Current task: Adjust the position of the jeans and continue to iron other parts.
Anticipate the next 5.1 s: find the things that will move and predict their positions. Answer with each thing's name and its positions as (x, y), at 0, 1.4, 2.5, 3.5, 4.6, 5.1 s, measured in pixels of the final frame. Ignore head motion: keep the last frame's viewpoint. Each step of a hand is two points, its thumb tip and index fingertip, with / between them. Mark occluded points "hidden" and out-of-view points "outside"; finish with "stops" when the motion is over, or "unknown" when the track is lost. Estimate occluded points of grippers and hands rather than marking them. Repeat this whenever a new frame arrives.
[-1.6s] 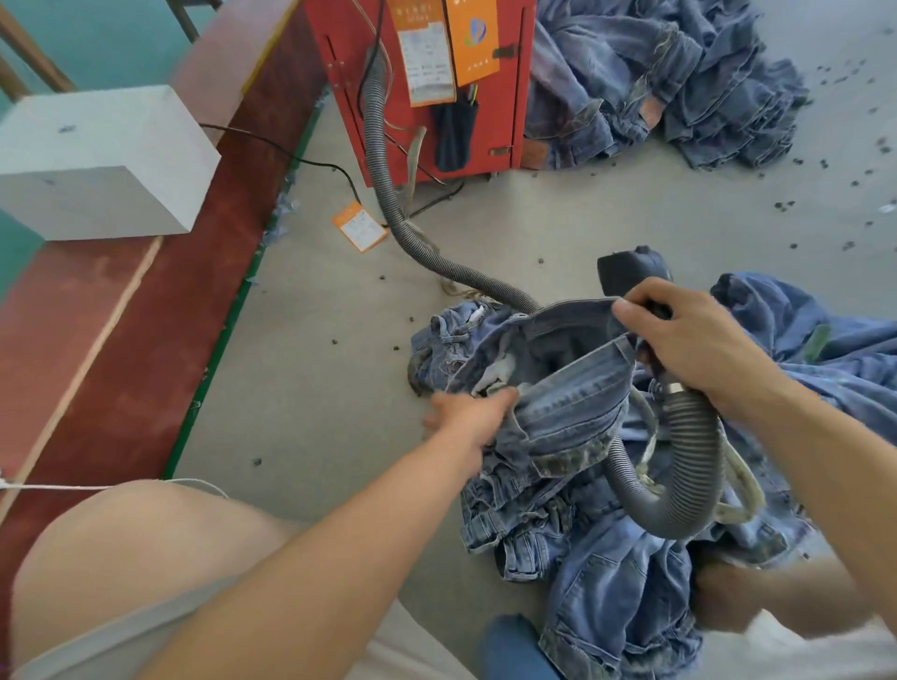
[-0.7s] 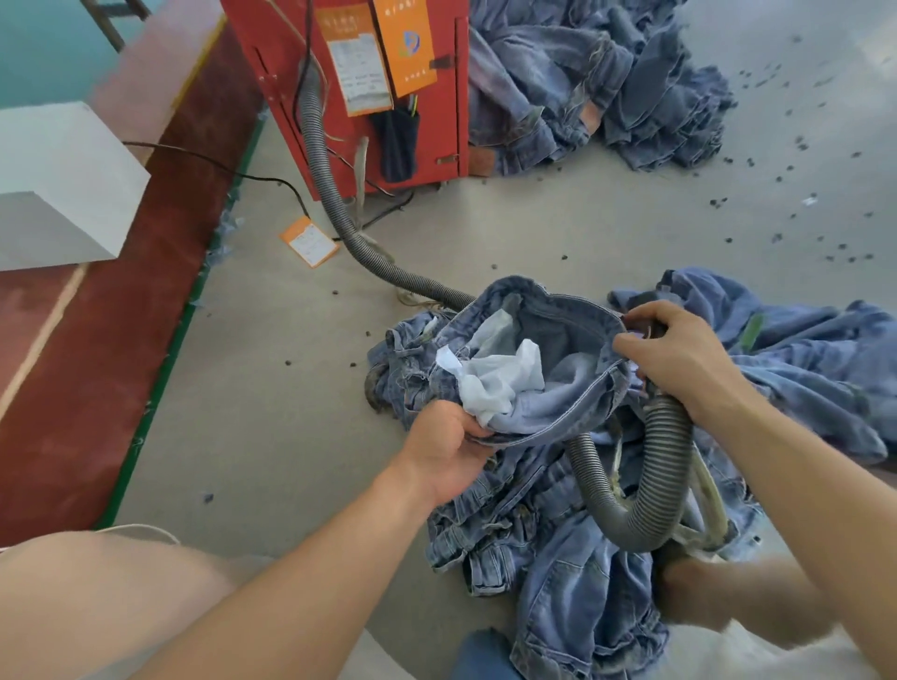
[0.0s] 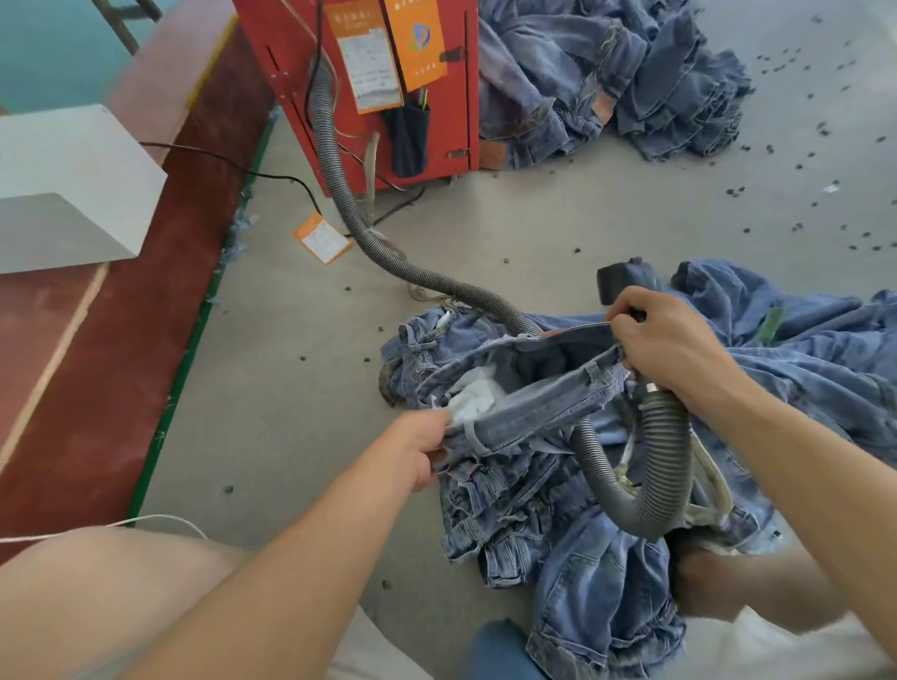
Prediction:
black handheld tool with grey ribbed hose: (634, 294) (608, 305) (603, 298) (624, 249) (665, 286) (657, 276)
blue jeans with brown leather patch: (530, 388) (554, 426) (536, 454) (531, 440) (567, 414) (574, 410)
left hand: (463, 418)/(465, 430) (515, 346)/(537, 358) (503, 396)/(513, 393) (517, 364)/(540, 355) (509, 365)/(514, 345) (528, 322)/(501, 320)
right hand: (622, 317)/(605, 326) (617, 332)/(606, 308) (589, 331)/(594, 344) (611, 281)/(613, 194) (643, 299)/(648, 311) (671, 308)/(651, 255)

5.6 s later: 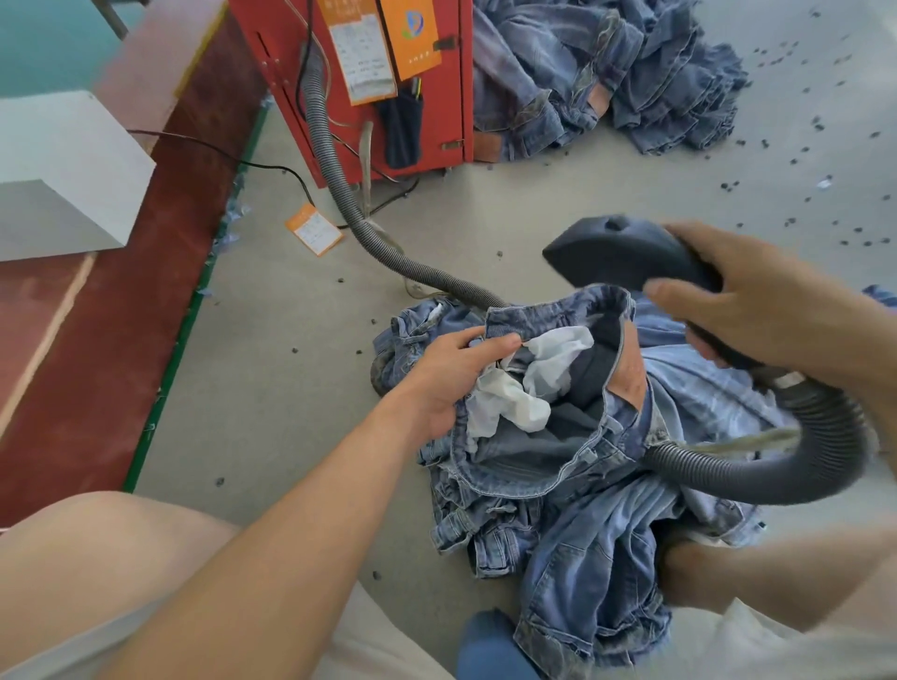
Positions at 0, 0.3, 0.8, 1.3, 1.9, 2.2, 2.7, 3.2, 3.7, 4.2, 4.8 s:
black handheld tool with grey ribbed hose: (638, 258) (599, 254) (614, 276) (612, 317) (571, 268) (663, 261) (641, 281) (662, 260) (642, 244) (602, 268) (601, 259)
blue jeans with brown leather patch: (558, 400) (553, 412) (553, 407) (558, 420) (554, 422) (539, 369) (544, 368) (552, 355) (494, 349) (487, 372) (486, 367)
left hand: (521, 336)/(504, 321) (527, 364)/(519, 345) (519, 352)/(503, 328) (508, 355)/(500, 332) (521, 364)/(499, 342) (476, 334)/(472, 329) (473, 343)/(475, 345) (479, 351)/(451, 341) (410, 337)/(428, 341) (414, 358)/(411, 364) (412, 351)/(386, 332)
right hand: (646, 283)/(637, 264) (605, 279)/(595, 258) (624, 297)/(607, 278) (628, 331)/(610, 317) (591, 296)/(571, 248) (620, 276)/(640, 287) (621, 344)/(621, 306) (635, 314)/(640, 276) (624, 277)/(619, 230) (607, 315)/(611, 248) (609, 309)/(612, 244)

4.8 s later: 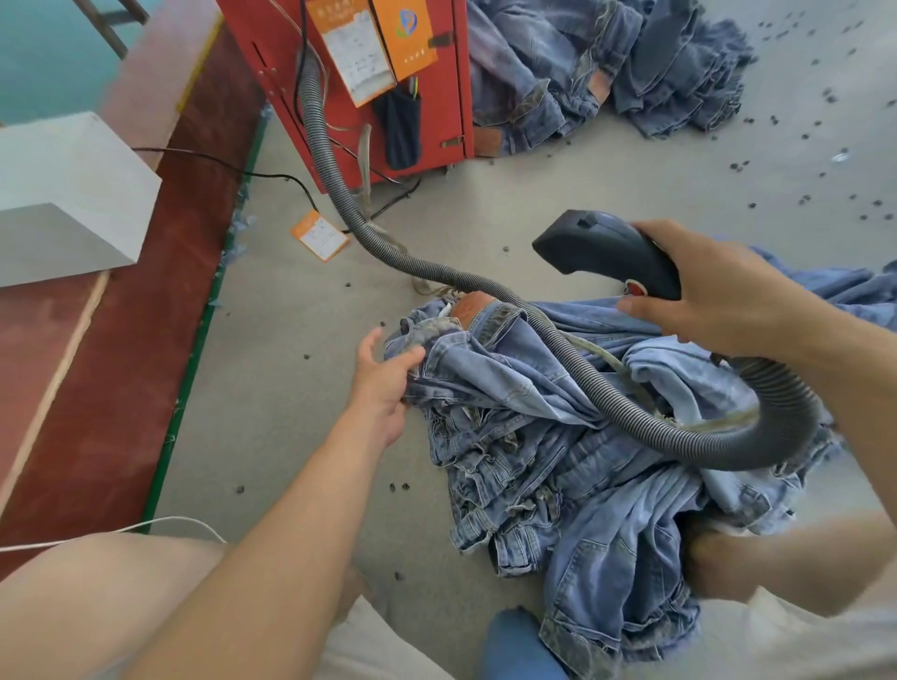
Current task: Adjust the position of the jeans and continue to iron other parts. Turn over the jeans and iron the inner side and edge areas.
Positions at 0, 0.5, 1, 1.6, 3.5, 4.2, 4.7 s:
black handheld tool with grey ribbed hose: (610, 250) (583, 356) (622, 258) (599, 271) (576, 291) (609, 322) (594, 364)
blue jeans with brown leather patch: (498, 365) (490, 360) (484, 405) (518, 424) (538, 425) (519, 447) (508, 464)
left hand: (422, 352)/(396, 334) (399, 326)/(421, 326) (409, 411)/(399, 436) (440, 358)/(416, 366) (466, 301)/(481, 299) (430, 409)/(418, 408) (435, 404)/(462, 444)
right hand: (621, 300)/(620, 233) (611, 384)/(564, 331) (640, 302)/(635, 238) (626, 303)/(594, 237) (628, 296)/(613, 280) (634, 353)/(655, 337) (628, 382)/(615, 348)

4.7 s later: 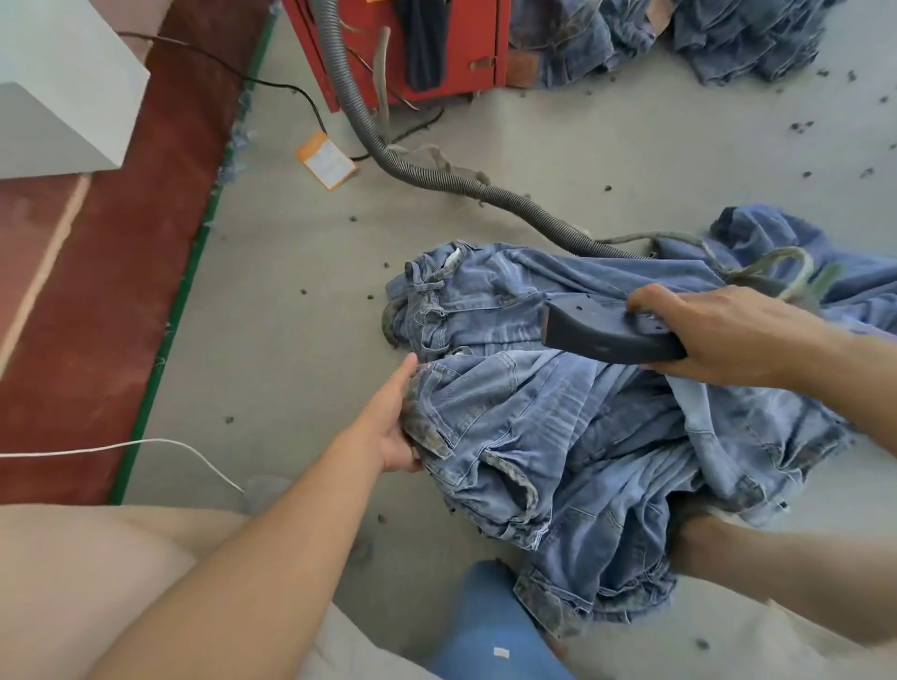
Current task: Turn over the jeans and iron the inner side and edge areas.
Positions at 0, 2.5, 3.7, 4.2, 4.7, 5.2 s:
black handheld tool with grey ribbed hose: (612, 332) (514, 224) (700, 296) (723, 232) (607, 217) (656, 210)
blue jeans with brown leather patch: (505, 428) (788, 397) stops
blue jeans with frayed waistband: (484, 301) (484, 301) (484, 301) (524, 313) (527, 308) (546, 331)
left hand: (434, 357)/(458, 400) (480, 363)/(486, 371) (576, 341)/(613, 343) (467, 314)/(441, 315) (474, 297)/(489, 307) (459, 332)/(477, 308)
right hand: (647, 356)/(638, 317) (539, 244)/(531, 218) (750, 289)/(719, 269) (740, 265)/(723, 219) (624, 253)/(646, 244) (659, 265)/(691, 247)

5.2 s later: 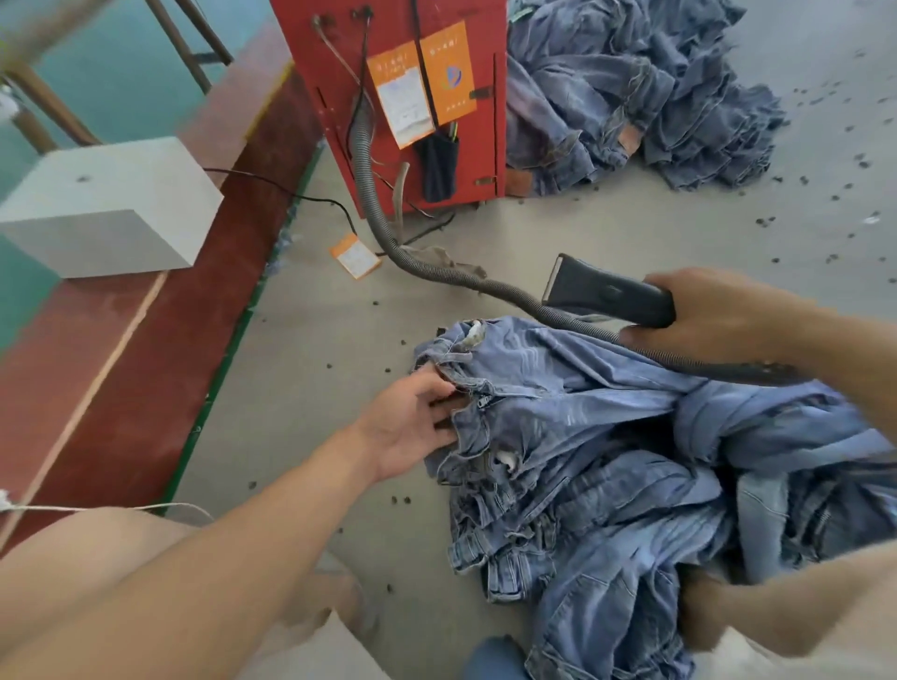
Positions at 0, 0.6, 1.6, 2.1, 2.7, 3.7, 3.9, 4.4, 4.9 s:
black handheld tool with grey ribbed hose: (610, 294) (536, 348) (529, 315) (553, 287) (522, 345) (555, 291) (561, 300) (543, 321) (542, 283)
blue jeans with frayed waistband: (533, 393) (522, 402) (533, 404) (533, 400) (542, 419) (528, 399) (529, 403) (533, 413) (541, 399)
left hand: (458, 393)/(473, 372) (467, 357)/(492, 336) (430, 331)/(498, 336) (440, 326)/(505, 336) (429, 328)/(507, 337) (503, 356)/(506, 332) (513, 353)/(512, 330) (530, 355)/(524, 324) (544, 369)/(548, 334)
right hand: (617, 336)/(641, 322) (549, 370)/(548, 336) (526, 334)/(549, 323) (551, 299)/(573, 299) (525, 359)/(535, 345) (549, 306)/(574, 306) (560, 312)/(580, 312) (540, 332)/(565, 328) (538, 299)/(562, 295)

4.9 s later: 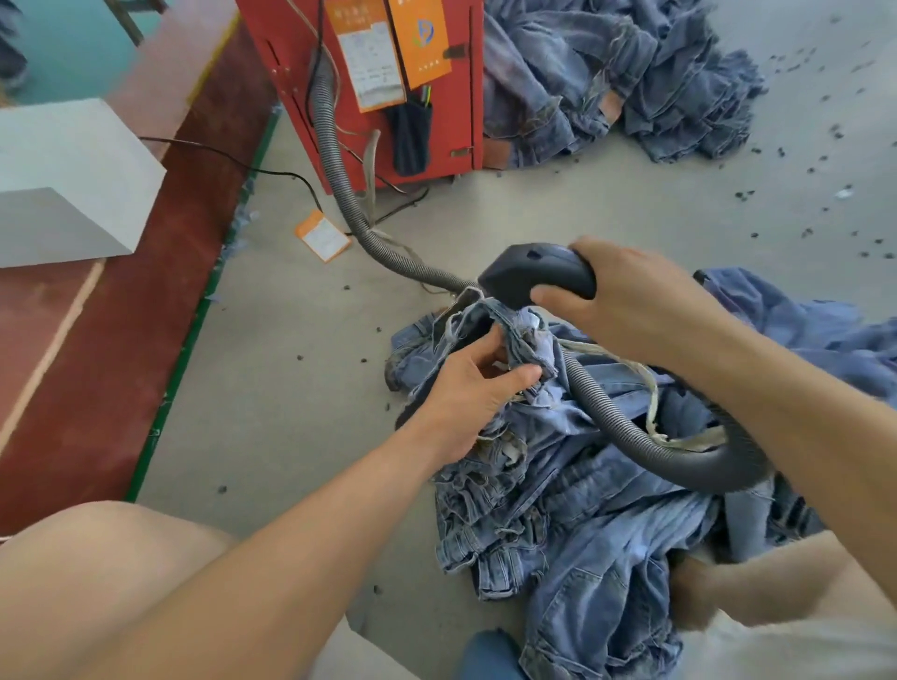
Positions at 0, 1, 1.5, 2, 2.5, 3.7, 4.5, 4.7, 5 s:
black handheld tool with grey ribbed hose: (540, 273) (600, 282) (589, 364) (571, 368) (575, 375) (568, 351) (557, 279) (559, 331) (571, 297)
blue jeans with frayed waistband: (533, 393) (522, 395) (511, 382) (504, 384) (499, 384) (512, 398) (524, 391) stops
left hand: (540, 366)/(543, 328) (504, 351)/(508, 366) (470, 396)/(480, 381) (461, 393)/(457, 382) (464, 389)/(475, 374) (463, 385)/(475, 349) (474, 367)/(513, 355) (458, 355)/(500, 351) (465, 351)/(510, 353)
right hand: (535, 292)/(560, 287) (599, 302)/(620, 282) (605, 362)/(594, 347) (591, 368)/(576, 343) (602, 366)/(578, 351) (574, 374)/(584, 342) (557, 308)/(573, 289) (567, 350)/(572, 330) (574, 321)/(592, 308)

